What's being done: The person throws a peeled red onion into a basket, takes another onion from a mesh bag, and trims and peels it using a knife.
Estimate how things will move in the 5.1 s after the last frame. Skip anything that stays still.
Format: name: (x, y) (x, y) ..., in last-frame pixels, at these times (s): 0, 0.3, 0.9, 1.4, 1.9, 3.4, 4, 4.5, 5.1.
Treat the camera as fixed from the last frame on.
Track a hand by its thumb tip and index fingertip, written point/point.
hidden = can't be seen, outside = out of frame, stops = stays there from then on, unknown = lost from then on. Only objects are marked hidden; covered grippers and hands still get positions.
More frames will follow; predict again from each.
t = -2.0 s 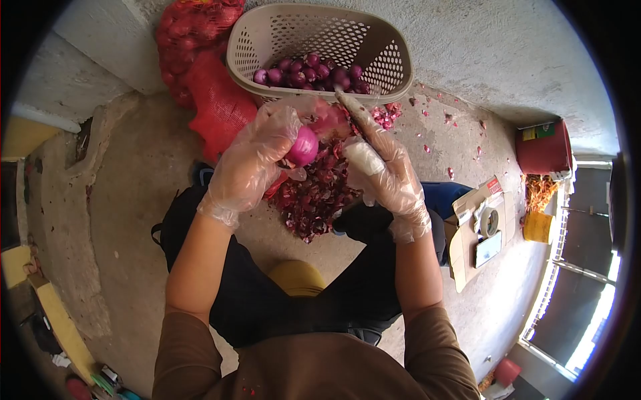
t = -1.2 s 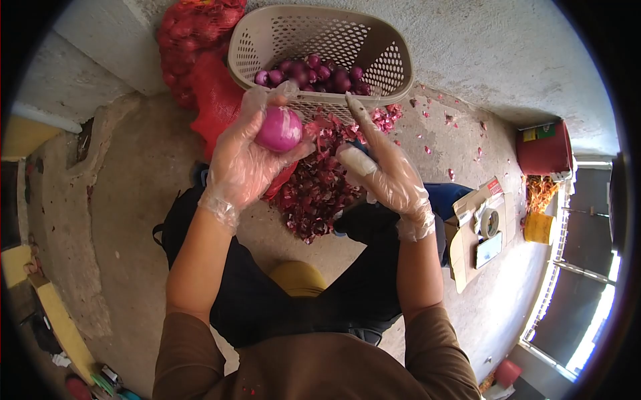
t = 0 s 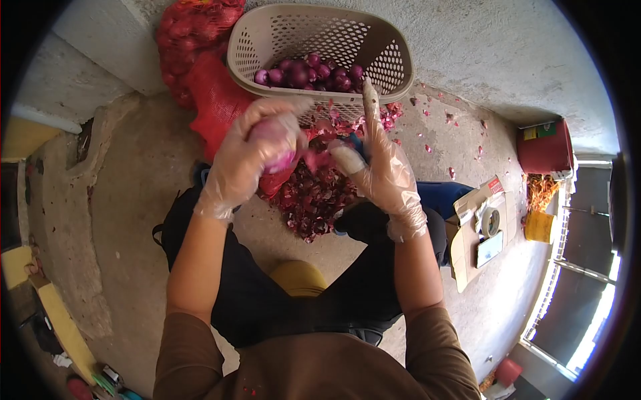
peeled red onion: (273, 143) (299, 181) (300, 182) (301, 182) (295, 174) (294, 132) (288, 130) (302, 138) (309, 90)
blue-handled knife: (357, 146) (350, 161) (339, 161) (348, 164) (338, 165) (313, 161) (352, 137) (343, 158) (344, 161)
left hand: (290, 137)/(310, 103) (320, 199)/(338, 148) (315, 191)/(315, 134) (321, 201)/(336, 149) (319, 181)/(314, 130) (271, 101)/(315, 106) (256, 99)/(307, 117) (275, 106)/(311, 108) (309, 76)/(309, 70)
right hand: (337, 149)/(375, 84) (337, 166)/(358, 106) (338, 178)/(351, 123) (343, 175)/(356, 125) (334, 177)/(347, 133) (310, 178)/(309, 119) (339, 151)/(354, 92) (337, 169)/(356, 115) (341, 175)/(350, 130)

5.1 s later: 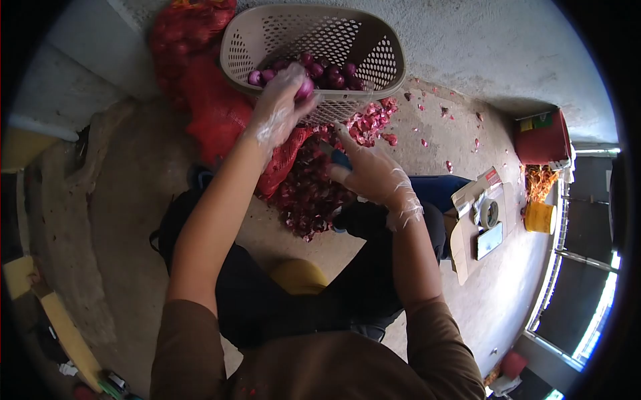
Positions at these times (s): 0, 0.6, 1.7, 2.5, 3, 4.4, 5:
blue-handled knife: (339, 157) (336, 158) (276, 167) (272, 204) (325, 132) (313, 142) (306, 145)
nearly empty red mesh bag: (222, 120) (237, 133) (244, 165) (243, 212) (261, 155) (215, 168) (215, 168)
left hand: (300, 74)/(301, 69) (212, 95)/(179, 96) (264, 146)/(277, 148) (259, 211)/(268, 206) (271, 150)/(274, 144) (264, 106)/(294, 85) (262, 109)/(295, 98)
right hand: (336, 171)/(344, 126) (332, 171)/(337, 128) (272, 187)/(272, 135) (255, 228)/(245, 170) (309, 144)/(317, 113) (308, 157)/(312, 105) (304, 159)/(301, 132)

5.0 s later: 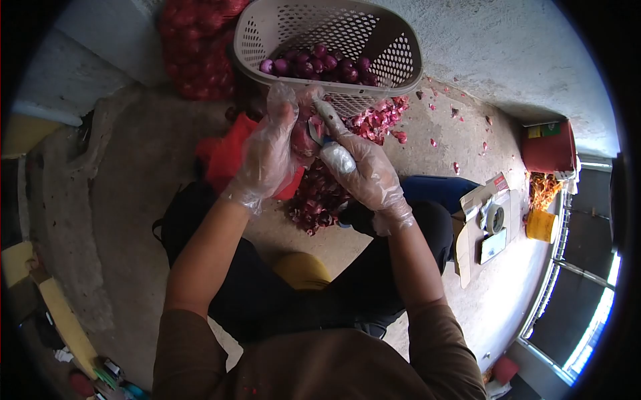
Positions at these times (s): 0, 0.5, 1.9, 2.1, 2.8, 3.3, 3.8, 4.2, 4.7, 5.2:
blue-handled knife: (325, 140) (322, 127) (354, 143) (355, 141) (325, 144) (321, 141) (323, 142) (323, 139) (321, 139) hidden
red onion with dark skin: (306, 136) (303, 141) (308, 127) (297, 125) (304, 122) (301, 127) (301, 135) stops
left hand: (283, 100)/(315, 90) (292, 114)/(316, 113) (307, 114)/(326, 102) (281, 103)/(307, 95) (280, 93)/(314, 83) (279, 99)/(308, 93) (278, 101)/(303, 94) (279, 110)/(302, 99) (287, 100)/(309, 100) (289, 99)/(315, 99)
right hand: (323, 154)/(320, 127) (329, 146)/(321, 140) (347, 151)/(364, 106) (350, 149)/(367, 106) (319, 158)/(329, 102) (316, 158)/(316, 113) (319, 160)/(316, 119) (313, 158)/(312, 115) (315, 157)/(312, 125) (328, 145)/(317, 115)

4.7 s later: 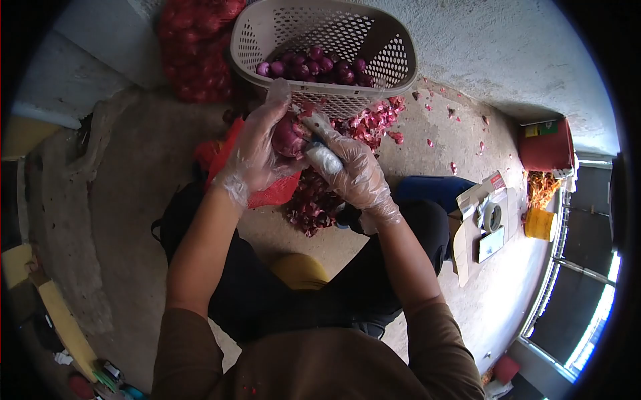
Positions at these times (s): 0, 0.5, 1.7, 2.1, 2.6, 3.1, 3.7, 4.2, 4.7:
blue-handled knife: (314, 138) hidden (354, 140) (375, 131) (356, 117) (357, 119) (354, 126) (330, 138) (330, 138)
red onion with dark skin: (290, 136) (294, 135) (304, 142) (296, 142) (295, 132) (305, 133) (307, 128) (307, 133) (306, 136)
left hand: (282, 100)/(303, 100) (283, 100)/(309, 99) (279, 110)/(324, 101) (269, 113)/(312, 95) (277, 114)/(299, 88) (287, 122)/(307, 97) (286, 111)/(316, 99) (281, 117)/(313, 94) (270, 116)/(307, 102)
right hand: (309, 155)/(306, 125) (322, 144)/(310, 115) (375, 134)/(332, 146) (400, 134)/(361, 164) (354, 128)/(365, 103) (357, 129)/(355, 106) (347, 139)/(360, 106) (329, 156)/(331, 103) (328, 158)/(325, 107)

